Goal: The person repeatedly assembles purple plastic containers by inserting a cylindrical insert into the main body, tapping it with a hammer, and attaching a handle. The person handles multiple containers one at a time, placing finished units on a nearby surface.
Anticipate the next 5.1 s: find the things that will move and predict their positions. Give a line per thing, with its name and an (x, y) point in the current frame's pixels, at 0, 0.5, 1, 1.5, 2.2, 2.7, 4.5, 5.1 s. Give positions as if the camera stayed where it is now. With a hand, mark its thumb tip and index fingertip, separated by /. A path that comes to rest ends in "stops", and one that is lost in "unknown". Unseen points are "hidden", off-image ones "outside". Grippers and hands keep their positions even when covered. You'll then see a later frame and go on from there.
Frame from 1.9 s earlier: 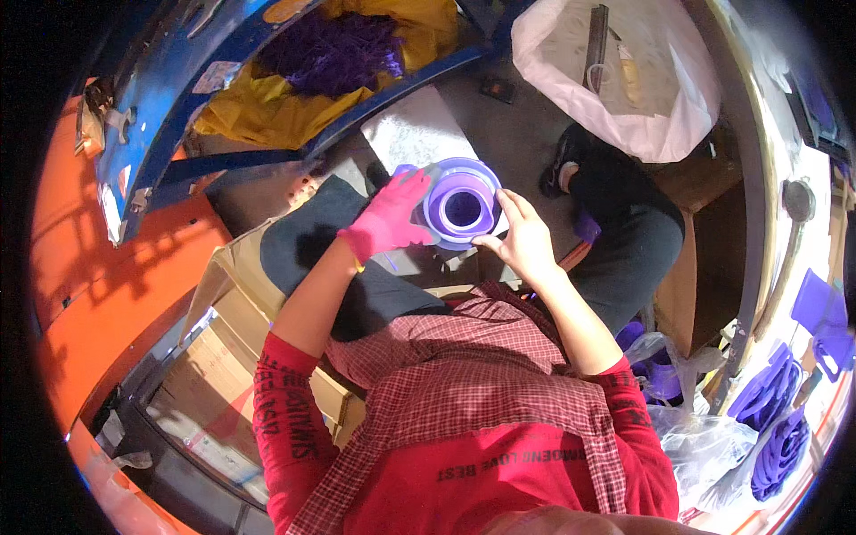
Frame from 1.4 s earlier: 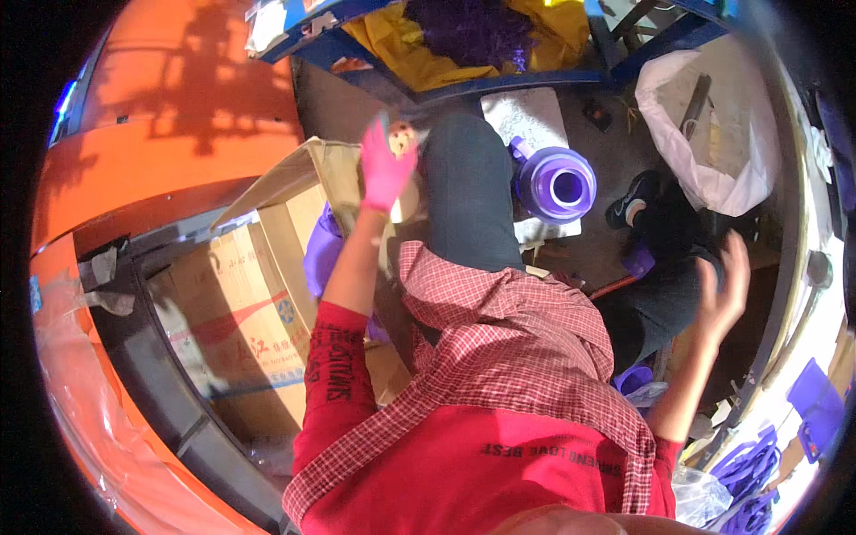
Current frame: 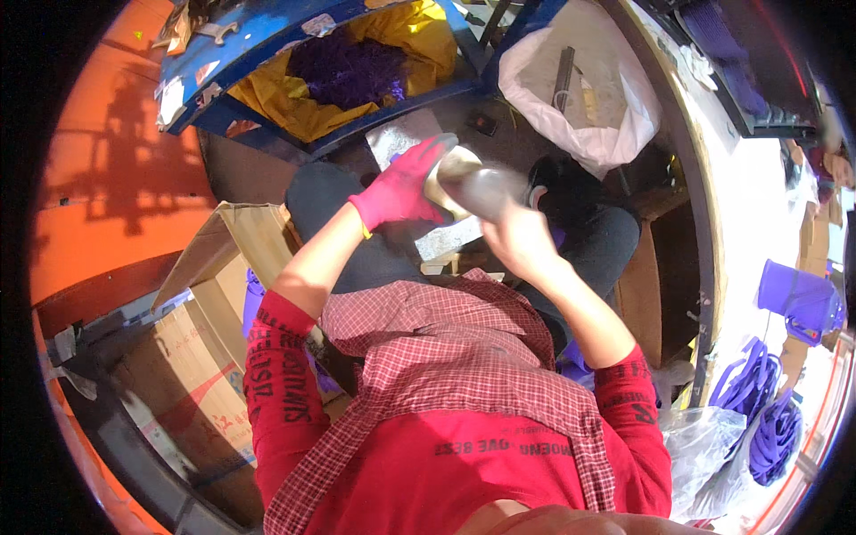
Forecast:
purple thermos body with side grip: (446, 194) (446, 194) (446, 194) (446, 194) (450, 199) (451, 188) (465, 191) (443, 176)
lavender collar ring: (448, 194) (448, 194) (448, 194) (448, 194) (448, 196) (377, 160) (388, 157) (377, 142)
white cylindrical block: (452, 185) (460, 191) (251, 131) hidden hidden hidden hidden hidden
wooden-handled hammer: (492, 201) (505, 204) (642, 235) (737, 268) stops
purple cylindrical thermos base: (563, 245) (563, 245) (563, 245) (563, 245) (561, 278) (642, 242) (590, 246) (568, 237)
left hand: (446, 220)/(455, 139) (454, 226)/(466, 153) (261, 139)/(230, 106) (287, 190)/(284, 171) (410, 221)/(454, 191) (367, 197)/(368, 150) (369, 147)/(382, 133) (366, 148)/(373, 117)
right hand: (489, 226)/(494, 197) (498, 224)/(507, 213) (724, 264)/(734, 261) (555, 274)/(551, 273) (545, 290)/(544, 287) (667, 300)/(672, 301) (632, 235)/(661, 221) (674, 271)/(663, 226)

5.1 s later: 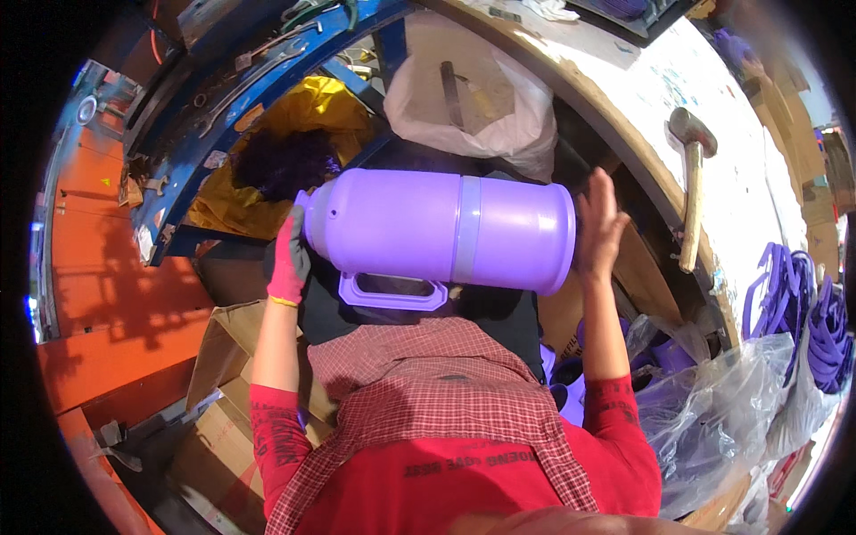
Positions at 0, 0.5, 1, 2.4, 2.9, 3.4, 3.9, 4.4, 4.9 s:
purple thermos body with side grip: (385, 227) (367, 228) (240, 250) (422, 324) (437, 333) (466, 324) (565, 36) (820, 245) (761, 52)
lavender collar ring: (317, 221) (287, 218) (266, 231) (405, 345) (487, 322) (518, 306) (725, 274) (845, 241) hidden
purple cylindrical thermos base: (516, 235) (523, 242) (361, 266) (433, 260) (457, 200) (478, 149) (496, 108) (751, 249) (730, 73)
purple arched carry handle: hidden hidden (519, 320) (431, 193) (392, 185) (422, 183) (682, 203) (798, 238) hidden
purple thermos body with side grip: hidden hidden hidden hidden hidden hidden (342, 402) (282, 377) (207, 334)
left hand: (307, 230)/(303, 202) (263, 228)/(260, 181) (158, 247)/(162, 183) (371, 283)/(368, 239) (368, 296)/(383, 275) (400, 262)/(388, 229) (357, 424)/(351, 426) (326, 361)/(322, 358) (188, 397)/(192, 381)
right hand: (617, 220)/(595, 181) (572, 245)/(567, 266) (519, 323)/(519, 326) (482, 251)/(465, 227) (496, 265)/(485, 214) (510, 245)/(514, 198) (512, 121)/(514, 118) (832, 266)/(828, 272) (541, 147)/(546, 94)

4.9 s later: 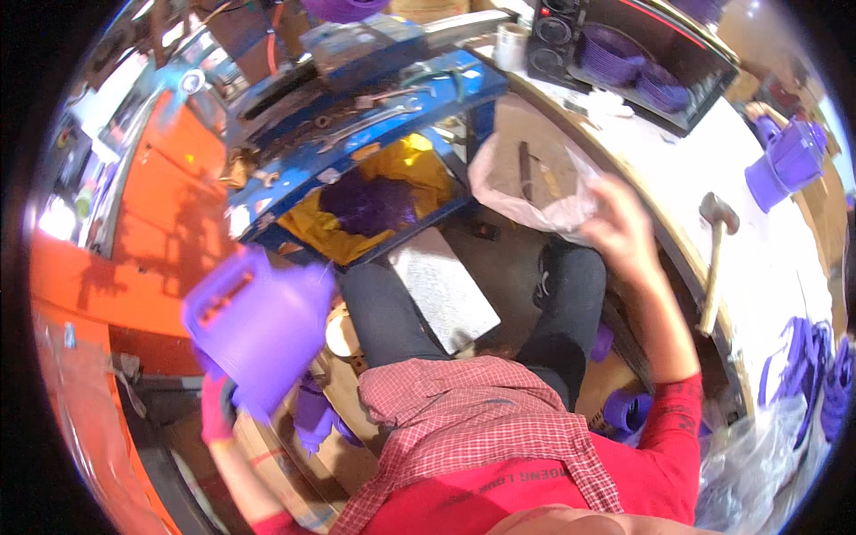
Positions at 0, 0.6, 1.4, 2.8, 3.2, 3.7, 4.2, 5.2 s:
purple thermos body with side grip: (345, 8) (345, 8) (389, 11) (255, 349) (261, 314) (328, 275) (339, 299) (455, 282)
purple thermos body with side grip: (263, 328) (533, 145) (541, 33) hidden hidden hidden (248, 41) (248, 41)
dark flat metal bar: (524, 170) (524, 170) (524, 170) (524, 170) (524, 170) (524, 170) (524, 170) (552, 148)
left hand: (226, 374)/(235, 363) (370, 89)/(349, 47) (393, 90)/(433, 45) (201, 381)/(162, 336) (224, 322)/(194, 278) (275, 292)/(250, 226) (323, 317)/(304, 249) (475, 297)/(443, 263)
right hand: (600, 227)/(608, 182) (598, 214)/(624, 173) (573, 86)/(586, 40) (373, 36)/outside (316, 533)/(292, 519) (296, 528)/(274, 513) outside (558, 142)/(562, 132)

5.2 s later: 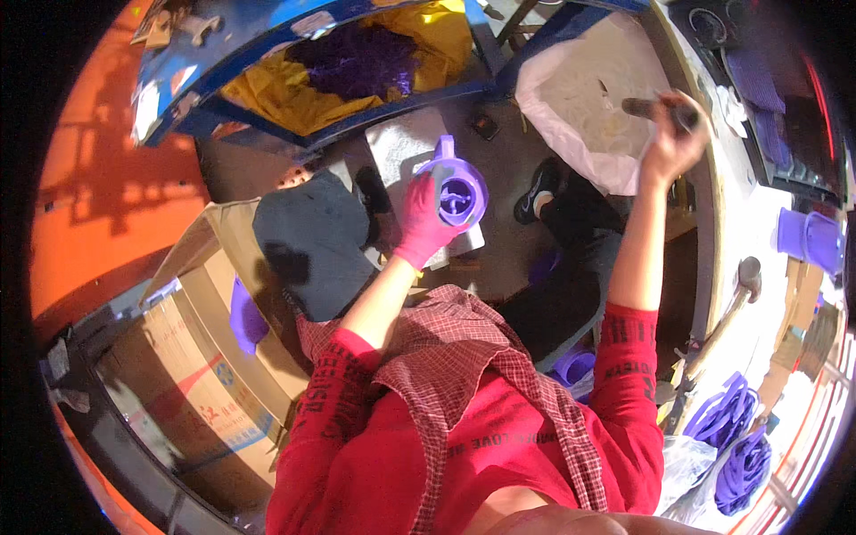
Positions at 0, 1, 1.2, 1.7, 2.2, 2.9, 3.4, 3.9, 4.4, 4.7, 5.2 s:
purple thermos body with side grip: (451, 191) (439, 115) (428, 127) (444, 242) (448, 202) (447, 201) (435, 200) (455, 204) (445, 209) (442, 210) (456, 214)
dark flat metal bar: (658, 112) (610, 145) (633, 116) (626, 134) stops
small white gasket ring: hidden hidden hidden hidden (476, 234) (444, 214) (429, 205) (437, 210) (444, 213) (441, 216) (454, 206)
lavender collar ring: hidden hidden hidden hidden hidden hidden (775, 139) (513, 203) (446, 210) (442, 211) (450, 205)
left hand: (470, 216)/(443, 166) (470, 189)/(471, 158) (445, 169)/(442, 124) (461, 276)/(440, 220) (473, 249)/(456, 191) (478, 259)/(476, 206) (441, 227)/(410, 181) (441, 292)/(409, 192) (410, 244)/(412, 186) (402, 241)/(411, 186) (342, 168)/(313, 120)
right hand: (668, 111)/(680, 105) (610, 167)/(616, 165) (621, 161)/(618, 145) (608, 113)/(612, 114) (494, 263)/(477, 239) (476, 271)/(463, 252) (767, 142)/(775, 142) (575, 222)/(577, 187) (457, 250)/(487, 206) (452, 248)/(481, 205) (523, 232)/(554, 195)

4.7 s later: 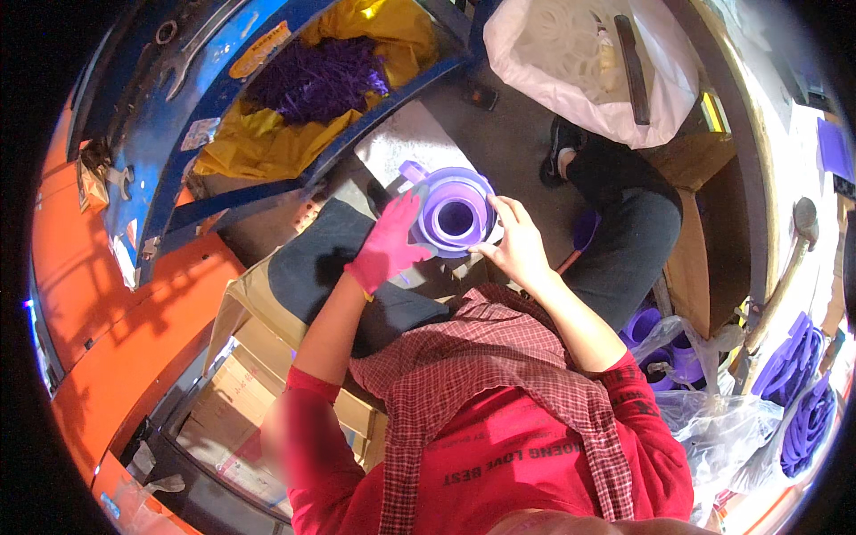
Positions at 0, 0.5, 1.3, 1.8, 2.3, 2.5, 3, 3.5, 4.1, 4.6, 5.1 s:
white cylindrical block: hidden hidden (449, 245) (448, 207) (470, 216) (462, 216) (465, 199) (252, 235) hidden hidden hidden
wooden-handled hammer: (794, 257) (794, 257) (724, 217) (491, 246) (740, 238) (787, 251) (786, 291) stops
purple thermos body with side grip: (453, 213) (469, 211) (469, 211) (469, 211) (469, 211) (469, 211) (469, 211) (469, 211) (460, 205) (448, 237) (474, 266)
lavender collar ring: (455, 213) (459, 206) (459, 206) (459, 206) (459, 206) (459, 206) (459, 206) (459, 206) (462, 207) (341, 263) (359, 254)
purple cylindrical thermos base: (586, 227) (586, 227) (586, 227) (586, 227) (586, 227) (586, 227) (586, 227) (623, 238) (653, 285) (655, 225) (680, 271)
left hand: (424, 253)/(415, 195) (332, 212)/(285, 176) (425, 273)/(421, 195) (447, 245)/(430, 159) (473, 251)/(503, 183) (459, 207)/(472, 134) (473, 238)/(471, 175) (260, 255)/(204, 221) (402, 242)/(414, 193) (347, 308)/(329, 250) (348, 268)/(355, 231)
right hand: (475, 249)/(493, 196) (543, 219)/(566, 171) (712, 226)/(706, 211) (492, 255)/(513, 204) (703, 237)/(718, 213) (779, 236)/(793, 236) (703, 305)/(711, 297) (609, 244)/(614, 250) (676, 308)/(680, 309) (702, 320)/(708, 312) (705, 386)/(712, 372)

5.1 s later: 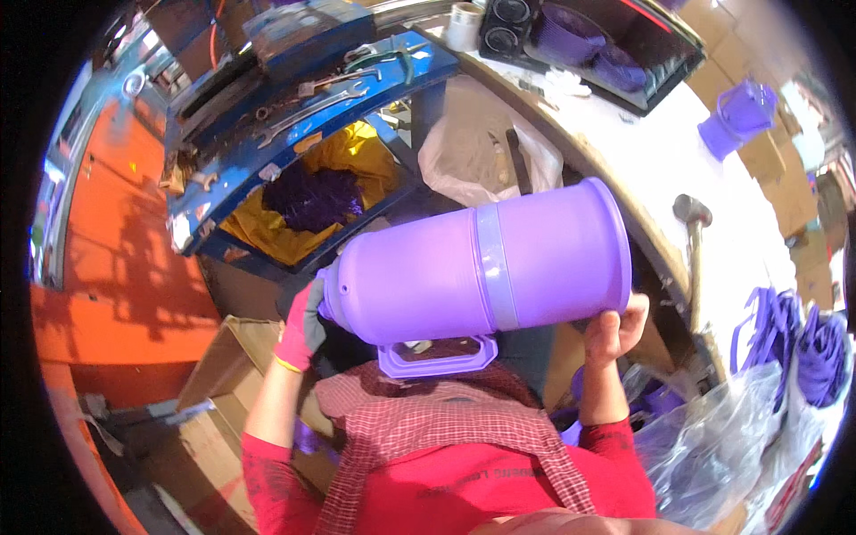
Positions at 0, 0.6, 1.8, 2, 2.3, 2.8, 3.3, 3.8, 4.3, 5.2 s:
purple thermos body with side grip: (408, 284) (409, 239) (439, 350) (465, 379) (460, 354) (433, 367) (428, 369) (400, 384) (753, 165) (813, 173)
purple thermos body with side grip: hidden hidden hidden hidden hidden hidden (281, 424) (281, 424) (279, 417) (400, 270)
lavender collar ring: (334, 294) (337, 241) (442, 350) (470, 369) (460, 363) (437, 367) (456, 364) (451, 361) hidden hidden
purple cylindrical thermos base: (552, 254) (552, 243) (496, 326) (492, 317) (460, 294) (430, 292) (510, 252) (598, 207) (674, 167) (781, 201)
purple arched carry handle: hidden hidden (757, 323) (685, 293) (443, 205) (420, 238) (412, 233) (436, 274) hidden hidden
left hand: (326, 296)/(334, 270) (305, 237)/(313, 209) (402, 405)/(410, 361) (400, 337)/(409, 270) (384, 293)/(382, 260) (343, 354)/(356, 319) (402, 329)/(406, 292) (400, 316)/(359, 282) (277, 369)/(269, 363) (390, 321)/(376, 247)
right hand: (609, 315)/(618, 311) (589, 289)/(592, 288) (737, 336)/(741, 336) (728, 267)/(725, 250) (466, 239)/(455, 232) (469, 312)/(453, 285) (506, 290)/(497, 255) (471, 279)/(465, 226) (768, 240)/(766, 239) (435, 316)/(387, 201)

